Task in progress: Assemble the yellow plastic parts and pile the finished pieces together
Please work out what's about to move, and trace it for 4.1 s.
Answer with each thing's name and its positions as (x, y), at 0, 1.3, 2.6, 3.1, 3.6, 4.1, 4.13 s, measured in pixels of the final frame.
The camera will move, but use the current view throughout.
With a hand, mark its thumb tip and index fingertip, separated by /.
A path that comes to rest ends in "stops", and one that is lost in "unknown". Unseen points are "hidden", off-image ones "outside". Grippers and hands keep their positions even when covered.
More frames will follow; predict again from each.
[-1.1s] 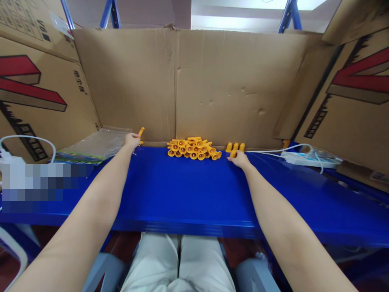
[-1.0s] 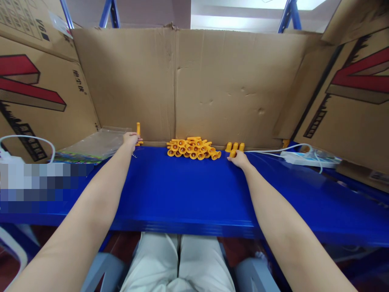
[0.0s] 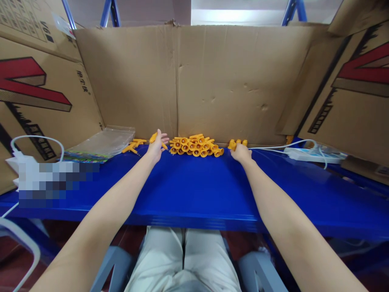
yellow T-handle corkscrew: (156, 140) (174, 143) (178, 153) stops
yellow bell-shaped sleeve: (232, 145) (193, 152) stops
left hand: (159, 127)/(168, 134) (183, 140)/(174, 135) (178, 158)/(180, 152) (177, 158)/(178, 151) (178, 157)/(178, 151) stops
right hand: (231, 150)/(234, 148) (191, 158)/(190, 155) (195, 158)/(191, 155) (196, 156)/(198, 152) (197, 145)/(201, 154) (196, 152)/(197, 150) (196, 153)/(197, 149)

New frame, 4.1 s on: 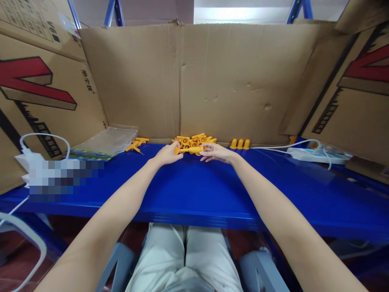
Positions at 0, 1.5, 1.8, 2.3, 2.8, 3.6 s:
yellow T-handle corkscrew: (181, 150) (181, 145) (198, 123) (190, 136) stops
yellow bell-shaped sleeve: (196, 149) (197, 143) (208, 124) (197, 139) stops
left hand: (183, 155)/(180, 150) (186, 152)/(181, 137) (183, 151)/(182, 142) (182, 154)/(182, 156) (182, 156)/(183, 157) (184, 157)/(183, 159)
right hand: (198, 152)/(199, 148) (200, 139)/(200, 138) (210, 122)/(211, 120) (194, 140)/(191, 137) (207, 126)/(206, 125) (234, 143)/(232, 140)

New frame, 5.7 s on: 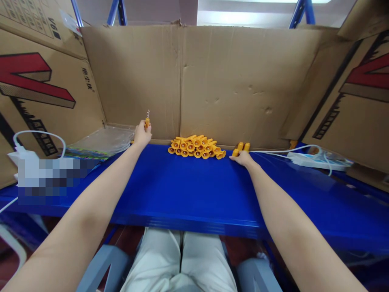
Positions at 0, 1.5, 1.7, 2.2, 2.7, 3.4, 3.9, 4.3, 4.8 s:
yellow T-handle corkscrew: (146, 123) (176, 153) (179, 155) stops
yellow bell-shaped sleeve: (235, 152) (202, 154) (198, 155) (196, 155) (198, 155) (201, 154) (196, 153) stops
left hand: (151, 127)/(153, 124) (177, 157)/(177, 153) (180, 158)/(180, 154) (181, 157)/(180, 154) (182, 157)/(182, 153) (184, 157)/(183, 151) (184, 157)/(180, 152) stops
right hand: (229, 157)/(234, 156) (205, 159)/(203, 153) (200, 160)/(198, 155) (195, 155)/(198, 152) (197, 147)/(201, 155) (203, 144)/(200, 159) (198, 154)/(200, 156) (198, 149)/(203, 159) (197, 158)/(197, 151)

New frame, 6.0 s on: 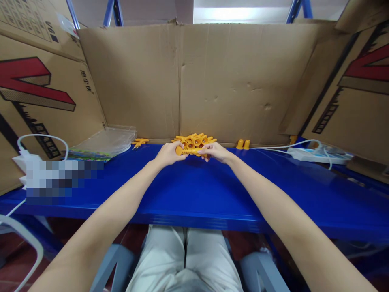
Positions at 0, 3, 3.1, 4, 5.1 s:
yellow T-handle corkscrew: (138, 144) (138, 144) (138, 144) (140, 145) (157, 155)
left hand: (187, 156)/(183, 150) (96, 161)/(90, 158) (119, 141)/(118, 138) (145, 151)/(145, 148) (159, 155)/(160, 157)
right hand: (196, 153)/(201, 155) (245, 139)/(247, 132) (246, 142)/(248, 136) (248, 152)/(247, 145) (239, 145)/(239, 140)

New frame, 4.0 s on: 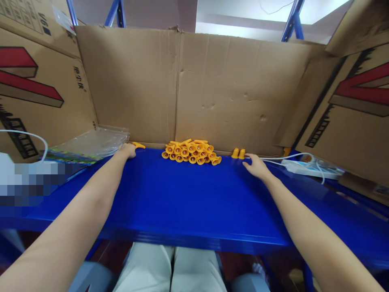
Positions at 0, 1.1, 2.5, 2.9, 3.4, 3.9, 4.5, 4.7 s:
yellow T-handle corkscrew: (131, 148) (149, 161) (151, 163) (151, 163) (162, 147) (168, 150) (174, 158) (175, 158)
yellow bell-shaped sleeve: (235, 153) (235, 153) (237, 159) (240, 156) (239, 158) (205, 148) (194, 160) (195, 159)
left hand: (137, 155)/(137, 151) (150, 160)/(152, 163) (141, 167)/(147, 164) (151, 165)/(151, 162) (162, 150)/(163, 146) (168, 153)/(169, 149) (175, 162)/(175, 157) (176, 162)/(175, 156)
right hand: (243, 162)/(242, 155) (234, 154)/(235, 150) (235, 157)/(241, 157) (232, 161)/(239, 160) (231, 165)/(240, 161) (212, 149)/(206, 146) (192, 164)/(187, 157) (192, 163)/(187, 157)

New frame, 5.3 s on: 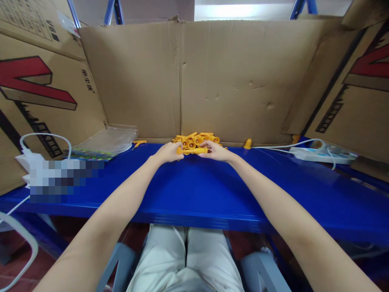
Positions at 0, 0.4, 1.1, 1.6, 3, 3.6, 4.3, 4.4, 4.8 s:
right hand: (199, 156)/(199, 147) (200, 146)/(206, 153) (198, 151)/(200, 151) (204, 138)/(203, 157) (201, 146)/(205, 154) (200, 150)/(202, 153) (201, 143)/(203, 155) (202, 143)/(202, 156) (201, 150)/(201, 153)

